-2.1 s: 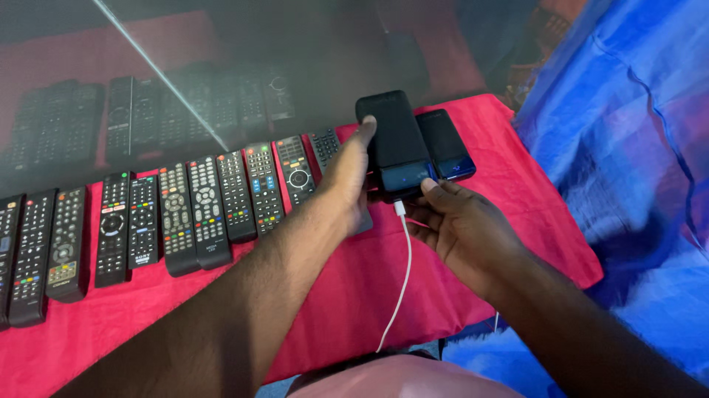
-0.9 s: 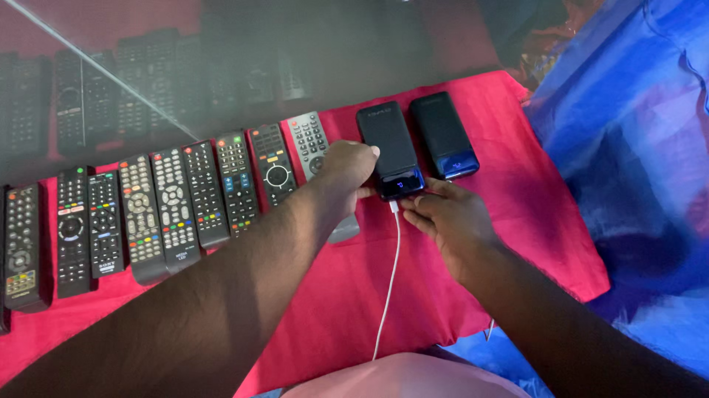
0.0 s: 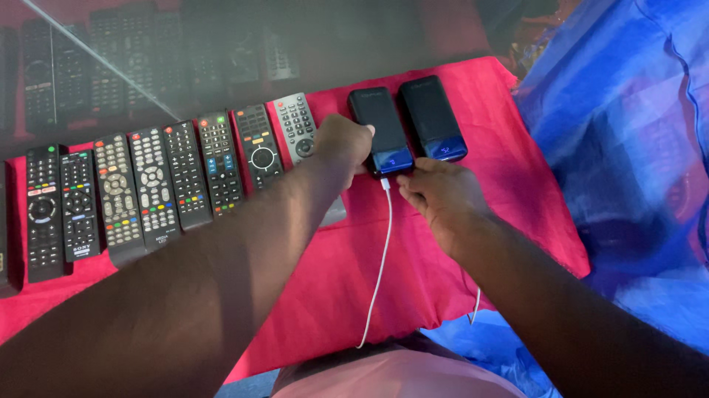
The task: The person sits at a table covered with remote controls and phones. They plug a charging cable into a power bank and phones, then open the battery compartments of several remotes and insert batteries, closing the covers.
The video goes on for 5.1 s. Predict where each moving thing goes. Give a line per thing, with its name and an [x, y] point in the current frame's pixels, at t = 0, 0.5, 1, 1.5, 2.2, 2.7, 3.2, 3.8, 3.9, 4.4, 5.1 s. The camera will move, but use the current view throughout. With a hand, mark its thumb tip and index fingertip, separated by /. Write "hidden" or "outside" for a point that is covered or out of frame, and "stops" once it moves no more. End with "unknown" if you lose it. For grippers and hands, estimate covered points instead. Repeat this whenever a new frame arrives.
light gray remote control: [307, 153] [307, 153] [317, 160] [305, 170] [198, 179] [132, 177] [127, 178] [113, 158] [96, 148] outside outside
yellow and black battery: hidden hidden hidden hidden hidden [196, 227] [200, 239] [197, 226] [190, 224] [144, 197] [70, 228]
black battery with red end: hidden hidden hidden hidden hidden [184, 230] [188, 242] [181, 231] [176, 228] [142, 211] [56, 227]
left hand: [370, 127]/[363, 137] [354, 145]/[357, 146] [321, 184]/[321, 174] [320, 206]/[315, 199] [212, 135]/[263, 163] [96, 132]/[197, 168] [78, 142]/[193, 167] [52, 114]/[190, 149] [33, 103]/[175, 142] outside/[59, 97] outside/[60, 118]
right hand: [409, 180]/[411, 161] [401, 185]/[413, 160] [335, 221]/[345, 197] [338, 214]/[330, 212] [227, 275]/[254, 237] [150, 291]/[161, 235] [171, 311]/[161, 268] [200, 283]/[210, 254] [198, 274]/[210, 249] [152, 242]/[163, 222] outside

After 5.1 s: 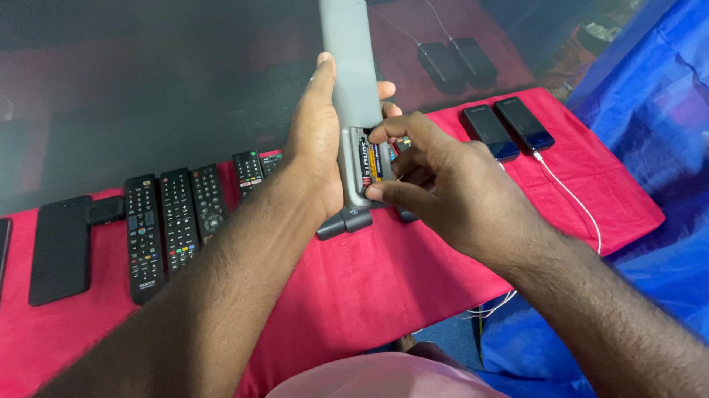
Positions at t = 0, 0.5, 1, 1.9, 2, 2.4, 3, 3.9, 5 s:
light gray remote control: [356, 97] [358, 99] [370, 103] [383, 112] [387, 110] [389, 107] [385, 110] [349, 95] [293, 86]
yellow and black battery: [374, 161] [373, 158] [388, 160] [414, 155] [415, 154] [411, 168] [400, 179] hidden hidden
black battery with red end: [364, 163] [360, 158] [372, 162] [398, 178] [400, 177] [399, 173] [391, 176] [365, 152] [338, 136]
left hand: [316, 61]/[389, 91] [326, 53]/[385, 89] [340, 58]/[396, 99] [354, 71]/[403, 102] [358, 73]/[406, 106] [361, 67]/[411, 103] [354, 67]/[407, 105] [313, 61]/[379, 83] [243, 47]/[305, 64]
right hand: [376, 192]/[376, 140] [372, 192]/[378, 131] [387, 193]/[395, 141] [417, 160]/[423, 150] [419, 157]/[422, 147] [414, 154]/[422, 144] [399, 152]/[404, 147] [378, 165]/[376, 155] [363, 161]/[367, 165]

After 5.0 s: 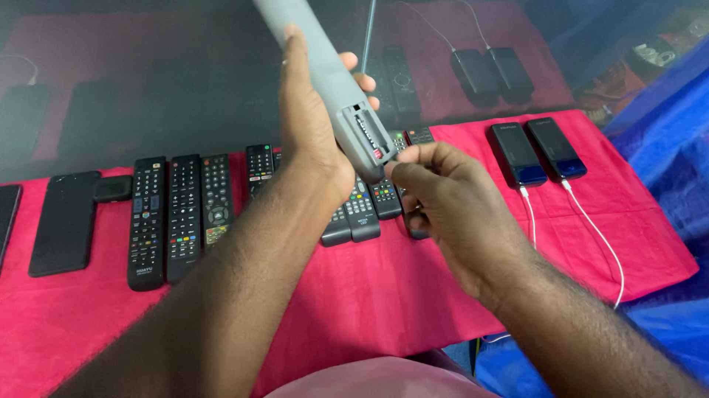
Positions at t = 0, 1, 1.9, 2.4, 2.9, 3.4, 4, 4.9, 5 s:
light gray remote control: [330, 77] [418, 99] [421, 196] [419, 209] [429, 224] [434, 212] stops
yellow and black battery: hidden hidden [514, 153] [516, 161] [523, 164] [534, 157] [549, 148] [538, 158] [536, 159]
black battery with red end: [369, 135] [507, 88] [461, 127] [463, 147] [468, 163] [478, 145] [478, 148] [460, 135] [461, 134]
left hand: [285, 31]/[344, 56] [241, 10]/[392, 41] [435, 91]/[470, 142] [443, 112]/[466, 170] [453, 126]/[480, 185] [452, 105]/[485, 172] [445, 100]/[481, 165] [444, 102]/[481, 152] [440, 101]/[478, 151]
right hand: [393, 165]/[397, 170] [543, 61]/[522, 50] [454, 152]/[475, 118] [459, 154]/[476, 141] [473, 152]/[491, 154] [493, 137]/[506, 131] [495, 136]/[501, 133] [454, 158]/[465, 164] [452, 154]/[464, 159]

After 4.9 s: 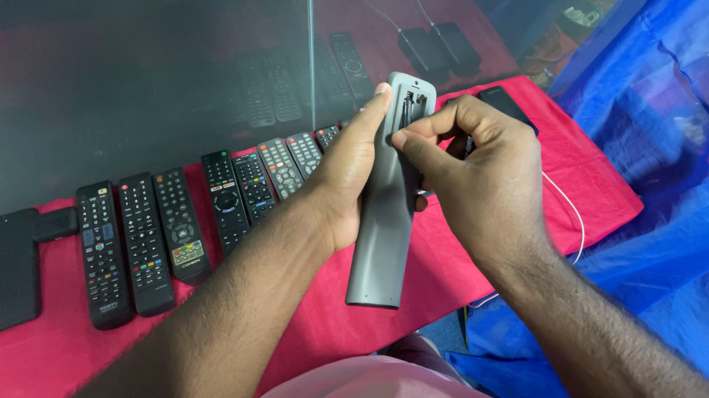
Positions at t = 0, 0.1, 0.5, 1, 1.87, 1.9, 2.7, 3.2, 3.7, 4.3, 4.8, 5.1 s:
light gray remote control: [390, 192] [390, 192] [390, 193] [403, 204] [397, 201] [397, 201] [404, 203] [400, 195] [398, 196] [381, 204] [445, 155] [457, 153]
yellow and black battery: [479, 129] [478, 130] [474, 135] [472, 131] [470, 125] [466, 124] [440, 130] [435, 122] [428, 120] [405, 122] hidden hidden
black battery with red end: [404, 115] [405, 114] [406, 113] [421, 130] [413, 127] [413, 126] [427, 131] [423, 118] [415, 117] [392, 122] hidden hidden
left hand: [384, 85]/[427, 130] [380, 85]/[425, 130] [381, 84]/[429, 130] [399, 93]/[444, 156] [390, 90]/[440, 153] [390, 89]/[440, 153] [407, 87]/[453, 151] [404, 81]/[453, 133] [396, 81]/[445, 125] [373, 124]/[411, 139] [381, 182]/[394, 194] [400, 184]/[425, 211]
right hand: [402, 139]/[413, 143] [400, 135]/[411, 139] [405, 136]/[426, 111] [440, 115]/[435, 115] [494, 103]/[478, 104] [493, 102]/[476, 103] [440, 107]/[453, 104] [456, 118]/[446, 102] [453, 159]/[436, 112] [400, 236]/[370, 154] [415, 180]/[405, 169] [457, 145]/[442, 146]

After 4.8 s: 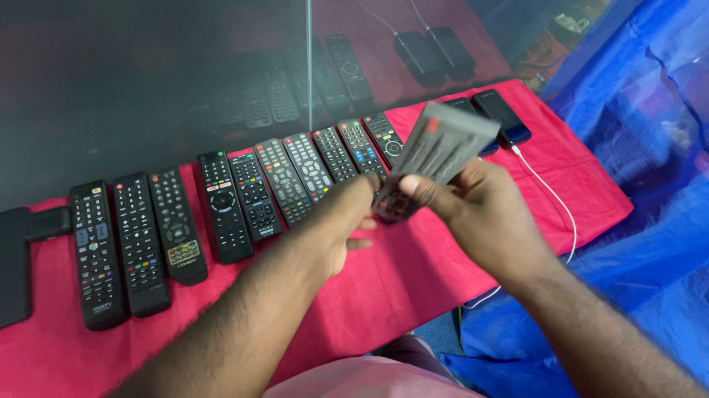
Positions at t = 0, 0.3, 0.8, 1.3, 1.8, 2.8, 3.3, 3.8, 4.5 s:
light gray remote control: [436, 158] [448, 156] [440, 213] [435, 221] [407, 243] [416, 236] [418, 229] [418, 227] [417, 221]
left hand: [373, 185]/[386, 197] [393, 186]/[417, 214] [419, 267]/[419, 267] [423, 280]/[424, 275] [403, 203]/[423, 242] [421, 193]/[437, 200] [430, 230]/[445, 249] [432, 228]/[445, 248] [431, 223]/[445, 242]
right hand: [407, 183]/[398, 172] [448, 149]/[434, 149] [466, 131]/[446, 132] [445, 122]/[434, 132] [420, 142]/[394, 155] [412, 144]/[407, 141] [439, 143]/[404, 148] [444, 142]/[400, 146] [417, 145]/[410, 141]

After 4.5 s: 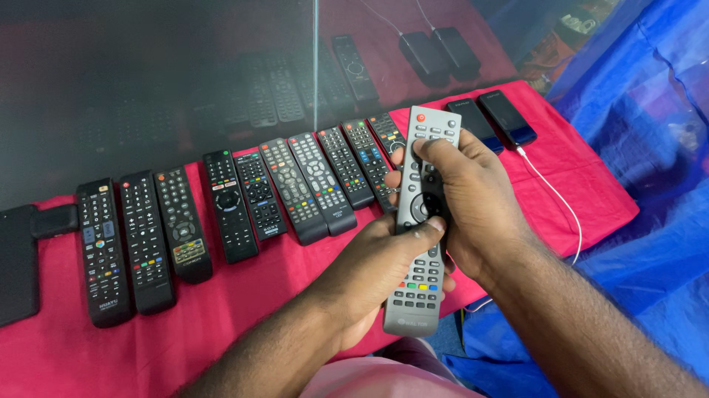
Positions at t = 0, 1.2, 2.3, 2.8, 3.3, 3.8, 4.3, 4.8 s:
light gray remote control: [422, 220] [417, 212] [421, 215] [415, 213] [413, 211] stops
left hand: [437, 222]/[449, 240] [431, 211]/[440, 228] [437, 217]/[449, 237] [429, 210]/[443, 232] [426, 208]/[437, 228] [424, 205]/[435, 231] [425, 204]/[437, 228] [422, 204]/[432, 229]
right hand: [423, 144]/[415, 140] [428, 149]/[401, 137] [442, 132]/[406, 141] [417, 151]/[396, 148] [422, 157]/[387, 156] [432, 157]/[383, 153] [425, 166]/[399, 154] [428, 160]/[383, 161]

